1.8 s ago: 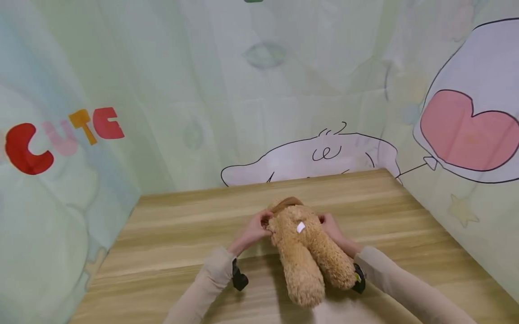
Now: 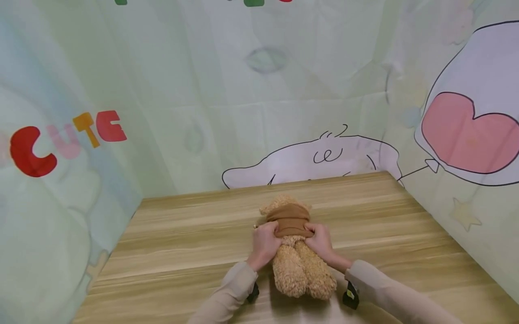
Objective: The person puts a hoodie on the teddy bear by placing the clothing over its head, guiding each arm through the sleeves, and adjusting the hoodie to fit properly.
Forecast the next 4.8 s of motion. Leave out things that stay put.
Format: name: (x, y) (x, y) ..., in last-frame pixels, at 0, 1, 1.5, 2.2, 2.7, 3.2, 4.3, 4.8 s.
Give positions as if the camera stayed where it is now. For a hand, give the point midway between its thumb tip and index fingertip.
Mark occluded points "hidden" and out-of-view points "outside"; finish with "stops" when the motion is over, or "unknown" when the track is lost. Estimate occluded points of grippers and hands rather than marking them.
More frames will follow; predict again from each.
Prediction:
tan plush teddy bear: (294, 247) (292, 251) (290, 250) (294, 256) (297, 257) (292, 248) (294, 229) (284, 239)
small brown hoodie: (290, 222) (290, 225) (290, 224) (290, 229) (289, 225) (288, 222) (281, 205) (283, 215)
left hand: (263, 235) (272, 238) (270, 239) (274, 244) (279, 242) (254, 230) (265, 227) (253, 228)
right hand: (301, 236) (291, 236) (291, 237) (289, 246) (290, 241) (302, 235) (302, 225) (299, 230)

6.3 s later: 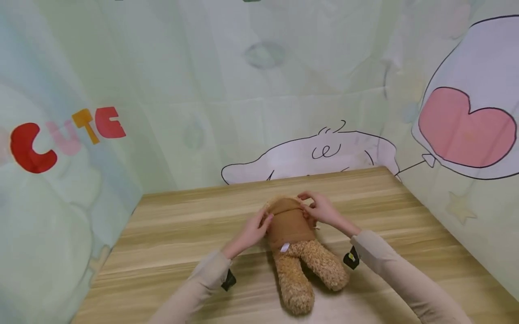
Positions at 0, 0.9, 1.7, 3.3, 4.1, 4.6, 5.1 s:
tan plush teddy bear: (295, 249) (290, 248) (291, 249) (289, 251) (293, 253) (327, 209) (297, 228)
small brown hoodie: (289, 225) (288, 224) (289, 227) (286, 227) (288, 223) (293, 196) (288, 209)
left hand: (265, 222) (267, 199) (272, 203) (262, 218) (272, 236) (284, 213) (272, 212)
right hand: (285, 203) (286, 204) (287, 206) (298, 223) (284, 245) (293, 211) unknown

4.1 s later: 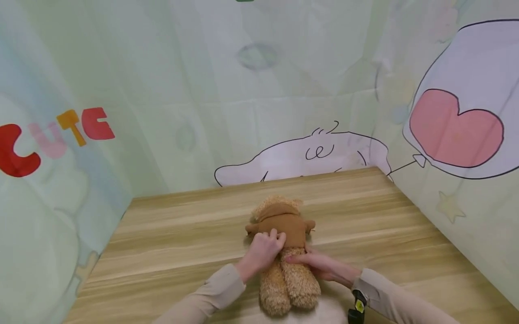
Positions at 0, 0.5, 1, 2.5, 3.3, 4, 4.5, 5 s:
tan plush teddy bear: (288, 255) (321, 210) (292, 230) (289, 239) (285, 241) (286, 237) (285, 239) (283, 242)
small brown hoodie: (282, 225) (288, 198) (282, 210) (283, 218) (283, 221) (284, 220) (281, 223) (281, 224)
left hand: (267, 238) (279, 215) (266, 214) (262, 224) (257, 221) (256, 223) (258, 228) (262, 230)
right hand: (279, 247) (287, 212) unknown

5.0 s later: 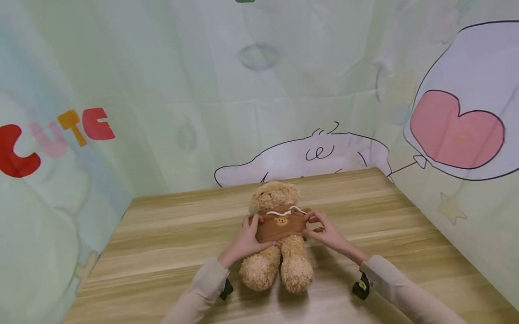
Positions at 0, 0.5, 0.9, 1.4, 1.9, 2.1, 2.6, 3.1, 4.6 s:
tan plush teddy bear: (283, 243) (285, 246) (289, 243) (291, 245) (295, 240) (292, 241) (292, 240) (293, 243) (296, 246)
small brown hoodie: (281, 225) (287, 225) (288, 226) (292, 227) (294, 224) (293, 223) (291, 222) (293, 221) (297, 224)
left hand: (262, 231) (275, 231) (278, 230) (280, 231) (283, 231) (281, 232) (282, 232) (283, 236) (286, 235)
right hand: (290, 226) (287, 221) (293, 221) (292, 222) (295, 221) (293, 221) (293, 219) (297, 218) (304, 211)

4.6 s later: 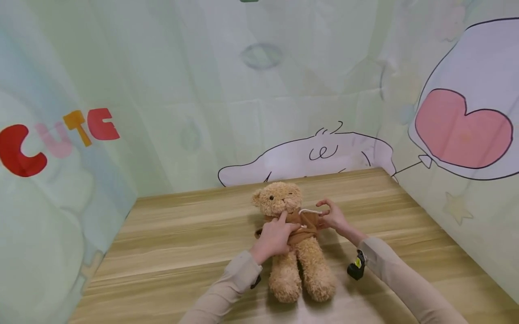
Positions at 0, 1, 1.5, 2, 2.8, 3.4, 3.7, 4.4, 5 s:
tan plush teddy bear: (299, 246) (301, 245) (297, 245) (293, 245) (291, 241) (289, 241) (288, 240) stops
small brown hoodie: (301, 224) (302, 224) (299, 225) (291, 225) (285, 224) (286, 224) (283, 223) stops
left hand: (289, 235) (289, 235) (280, 234) (273, 234) (256, 231) (259, 229) (255, 231) (258, 229) (259, 228)

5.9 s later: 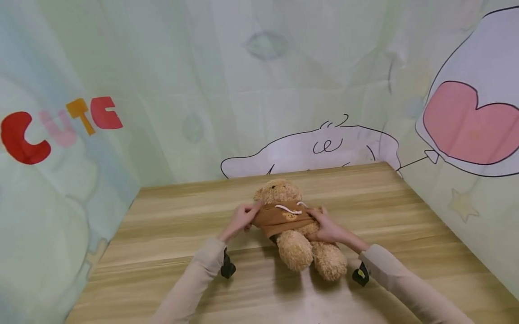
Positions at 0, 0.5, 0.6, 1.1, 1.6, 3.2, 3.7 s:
right hand: (295, 223) (303, 213) (304, 211) (304, 209) (306, 208) (289, 221) (296, 224)

